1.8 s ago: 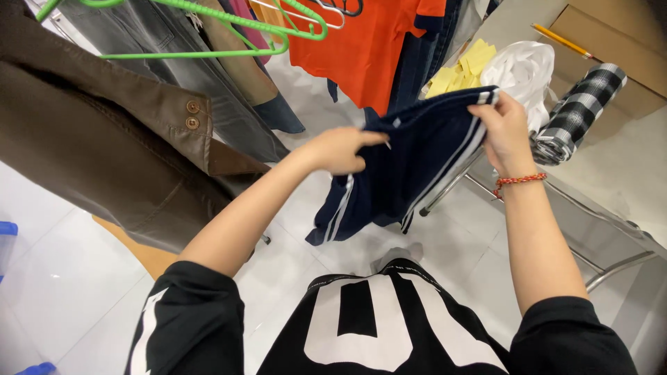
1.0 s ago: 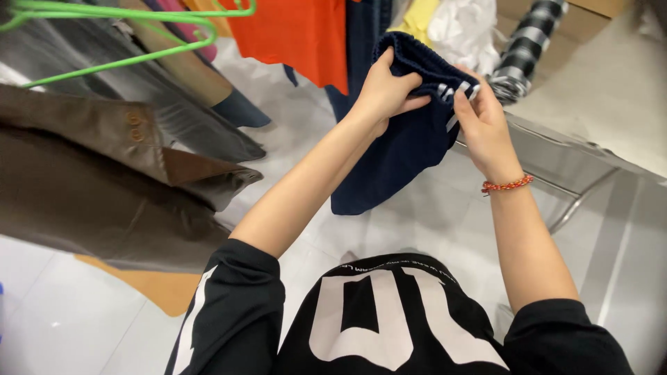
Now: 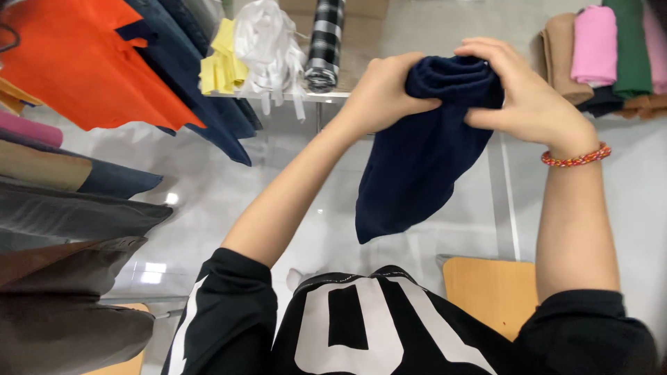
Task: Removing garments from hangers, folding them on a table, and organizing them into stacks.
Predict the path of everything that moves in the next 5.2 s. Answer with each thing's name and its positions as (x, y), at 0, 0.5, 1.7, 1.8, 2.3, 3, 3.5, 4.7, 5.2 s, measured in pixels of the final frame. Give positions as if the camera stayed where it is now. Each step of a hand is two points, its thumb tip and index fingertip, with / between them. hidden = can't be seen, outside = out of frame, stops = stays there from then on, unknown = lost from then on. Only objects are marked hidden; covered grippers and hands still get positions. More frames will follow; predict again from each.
navy track pants with white stripes: (422, 146) (487, 162) (530, 187) (530, 177) (491, 155) (495, 147) (452, 177) (438, 162) (451, 176)
left hand: (436, 102)/(431, 82) (414, 142)/(409, 160) (544, 125)/(538, 117) (530, 110)/(531, 98) (472, 91)/(459, 91) (412, 96)/(414, 93) (374, 133)/(378, 138) (446, 133)/(454, 113) (437, 169)/(444, 128)
right hand: (475, 118)/(457, 55) (555, 102)/(551, 95) (579, 139)/(587, 115) (586, 136)/(595, 106) (575, 145)/(590, 146) (617, 96)/(595, 102) (552, 102)/(536, 109) (462, 119)/(465, 100) (491, 121)/(477, 101)

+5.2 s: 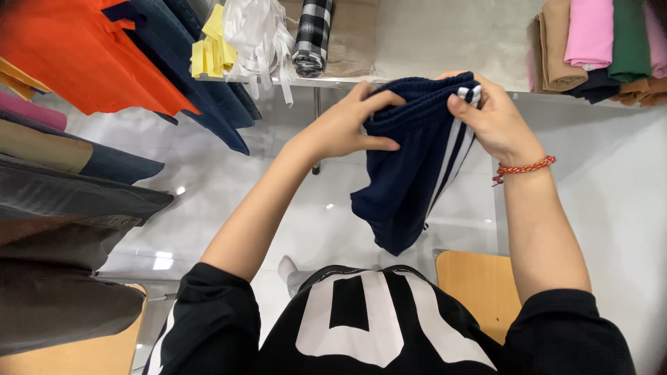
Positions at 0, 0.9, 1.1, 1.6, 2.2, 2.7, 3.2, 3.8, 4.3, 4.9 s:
navy track pants with white stripes: (412, 156) (409, 150) (407, 140) (449, 149) (450, 134) (455, 122) (434, 61) outside (469, 16) (473, 22)
left hand: (396, 148)/(404, 106) (339, 175)/(332, 211) (365, 213)/(355, 211) (356, 164)/(343, 171) (372, 143)/(362, 138) (354, 128)/(351, 137) (340, 76)/(337, 86) outside (424, 9)/(400, 8) (447, 13)/(450, 5)
right hand: (449, 98)/(440, 80) (439, 119)/(440, 102) (423, 109)/(434, 99) (495, 113)/(514, 85) (556, 63)/(565, 42) (531, 43)/(568, 28) outside outside outside outside

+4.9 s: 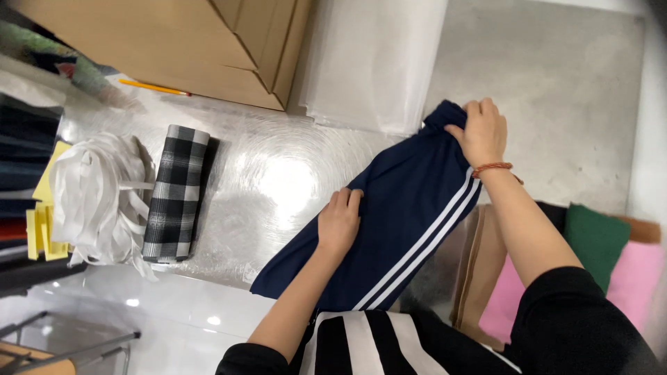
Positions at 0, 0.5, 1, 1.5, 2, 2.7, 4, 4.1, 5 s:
navy track pants with white stripes: (391, 214) (384, 233) (375, 240) (376, 235) (373, 254) (384, 243) (375, 251) (373, 251) (370, 269)
left hand: (353, 204)/(357, 197) (358, 248)/(355, 221) (360, 253)/(355, 223) (355, 260)/(354, 231) (369, 245)/(369, 216) (379, 180)/(369, 182) (365, 194)/(354, 187) (360, 195)/(350, 188) (341, 245)/(327, 200)
right hand: (448, 130)/(466, 112) (458, 168)/(456, 144) (438, 171)/(437, 166) (431, 165)/(451, 149) (408, 219)/(399, 207) (442, 221)/(429, 197) (413, 219)/(409, 195) (415, 222)/(404, 203) (396, 276)/(409, 226)

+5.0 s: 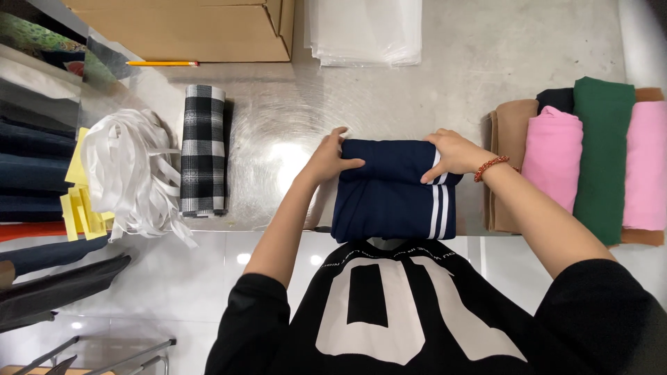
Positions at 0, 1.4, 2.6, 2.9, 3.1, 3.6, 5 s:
navy track pants with white stripes: (396, 187) (370, 173) (370, 172) (366, 175) (362, 180) (371, 202) (367, 196)
left hand: (365, 165)/(344, 131) (336, 147)/(312, 130) (330, 135)/(311, 136) (321, 149)/(294, 123) (326, 136)/(293, 104) (365, 208)/(353, 165) (357, 191)/(347, 163)
right hand: (422, 187)/(424, 144) (391, 147)/(386, 110) (396, 124)/(395, 91) (381, 151)/(383, 116) (383, 155)/(380, 122) (384, 197)/(385, 165) (376, 186)/(372, 146)

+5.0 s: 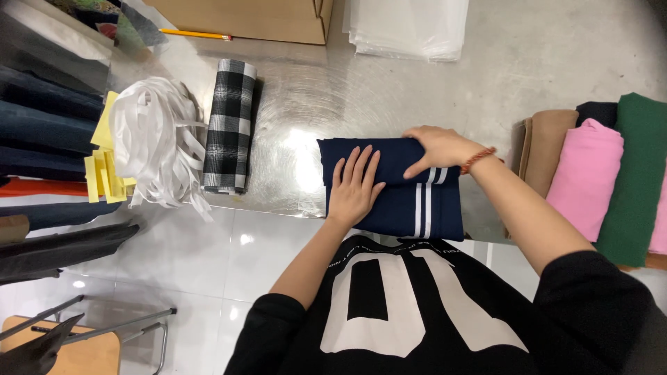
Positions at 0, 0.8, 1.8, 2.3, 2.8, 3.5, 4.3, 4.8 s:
navy track pants with white stripes: (393, 187) (386, 154) (384, 134) (381, 139) (395, 155) (392, 146) (383, 146) (376, 143)
left hand: (385, 182)/(378, 152) (358, 100)/(335, 77) (347, 97)/(339, 89) (344, 181)/(343, 187) (366, 211)/(362, 203) (363, 210)/(364, 215) (341, 229)/(333, 230) (343, 186)/(329, 172)
right hand: (403, 179)/(403, 138) (415, 125)/(427, 84) (420, 194)/(434, 193) (426, 228)/(436, 185) (461, 234)/(447, 210) (438, 158)/(447, 157) (436, 187)/(446, 187) (422, 132)/(425, 134)

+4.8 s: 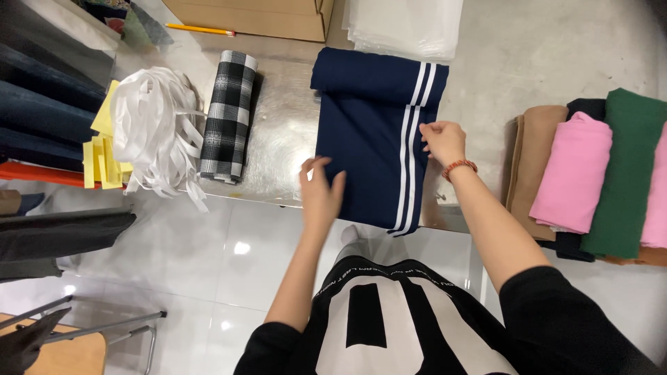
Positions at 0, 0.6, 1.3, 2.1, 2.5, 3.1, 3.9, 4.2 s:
left hand: (342, 175)/(328, 160) (372, 179)/(359, 149) (371, 148)/(365, 127) (346, 72)/(353, 97) (348, 99)/(340, 106) (342, 133)/(341, 128) (362, 157)/(348, 132) (356, 155)/(342, 130)
right hand: (420, 126)/(423, 130) (431, 120)/(437, 121) (441, 107)/(443, 107) (436, 54)/(444, 45) (396, 101)/(403, 72) (394, 126)/(378, 107) (383, 101)/(381, 64) (381, 125)/(370, 91)

